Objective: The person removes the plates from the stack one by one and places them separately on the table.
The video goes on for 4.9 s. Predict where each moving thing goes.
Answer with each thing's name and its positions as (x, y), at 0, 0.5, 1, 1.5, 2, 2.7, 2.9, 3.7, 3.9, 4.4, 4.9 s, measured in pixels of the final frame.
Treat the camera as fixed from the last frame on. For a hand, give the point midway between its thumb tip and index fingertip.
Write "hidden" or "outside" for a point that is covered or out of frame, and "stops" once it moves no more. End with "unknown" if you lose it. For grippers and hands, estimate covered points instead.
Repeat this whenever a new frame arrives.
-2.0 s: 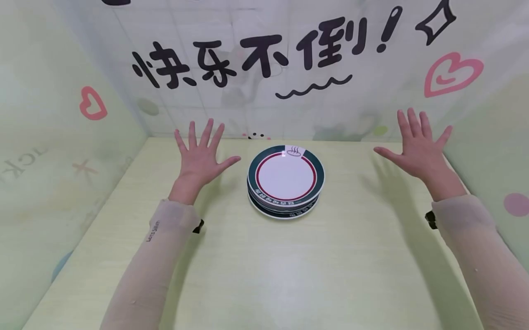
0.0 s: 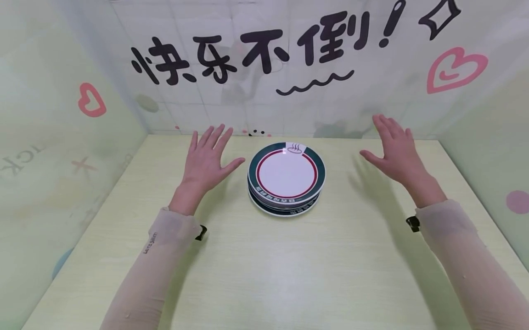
left hand: (231, 144) (233, 147) (236, 152) (239, 156) (242, 169) unknown

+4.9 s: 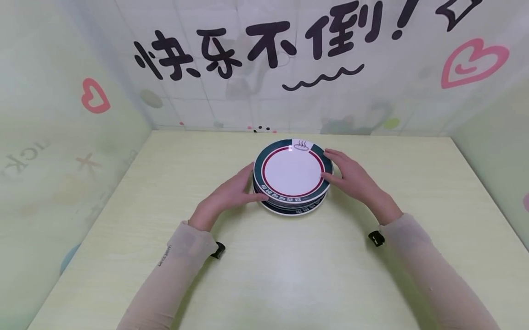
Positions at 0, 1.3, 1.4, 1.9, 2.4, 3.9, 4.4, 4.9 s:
right hand: (315, 164) (318, 162) (319, 161) (323, 160) stops

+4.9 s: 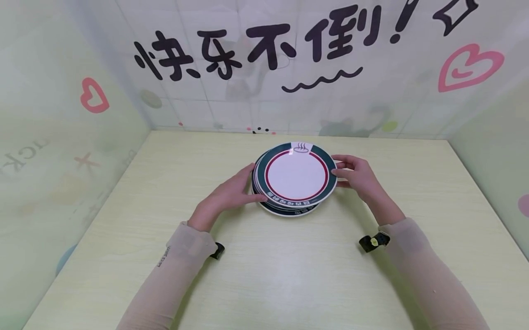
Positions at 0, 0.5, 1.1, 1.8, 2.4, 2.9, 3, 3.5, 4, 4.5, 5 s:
green-rimmed plate with red ring: (297, 173) (299, 172) (302, 170) (307, 166) (312, 163) (318, 160) (319, 160) (322, 157) (328, 154) (335, 152) (340, 150)
right hand: (324, 163) (326, 161) (330, 158) (335, 155) (341, 153) (347, 150) (348, 150) (352, 148) (358, 146) (364, 144) (370, 143)

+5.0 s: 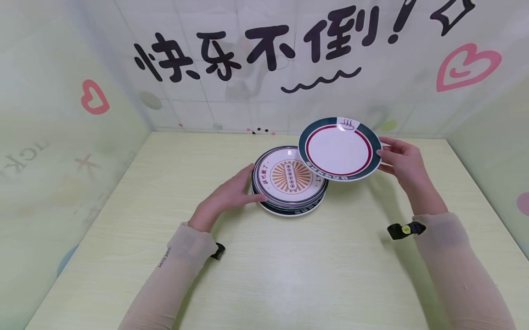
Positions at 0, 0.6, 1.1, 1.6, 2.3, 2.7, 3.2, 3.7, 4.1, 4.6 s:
green-rimmed plate with red ring: (340, 149) (347, 149) (353, 148) (357, 148) (360, 151) (361, 152) (362, 152) stops
right hand: (369, 143) (376, 143) (381, 145) (385, 146) (386, 150) (387, 151) (388, 153) (388, 155) stops

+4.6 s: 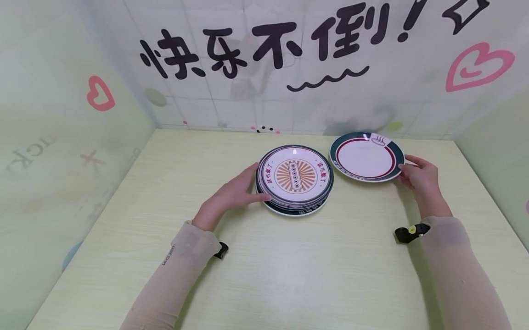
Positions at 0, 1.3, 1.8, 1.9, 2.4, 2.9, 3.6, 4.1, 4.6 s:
right hand: (394, 160) (395, 163) (398, 160) (398, 159) (392, 156) (382, 154) (371, 155) (362, 155) (351, 154)

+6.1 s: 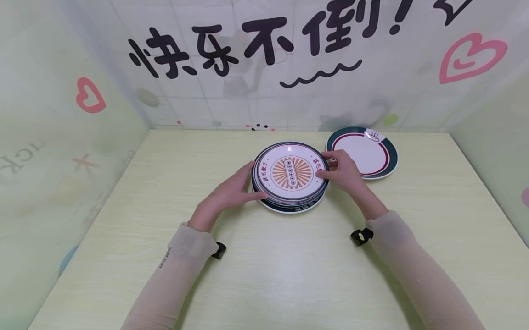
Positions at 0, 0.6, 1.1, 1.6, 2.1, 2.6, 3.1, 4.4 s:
white plate with orange sunburst: (291, 171) (294, 171) (295, 173) (298, 173) (304, 174) (306, 173) (311, 170) (334, 160)
right hand: (312, 163) (315, 162) (316, 162) (316, 160) (323, 160) (328, 162) (335, 158) (360, 152)

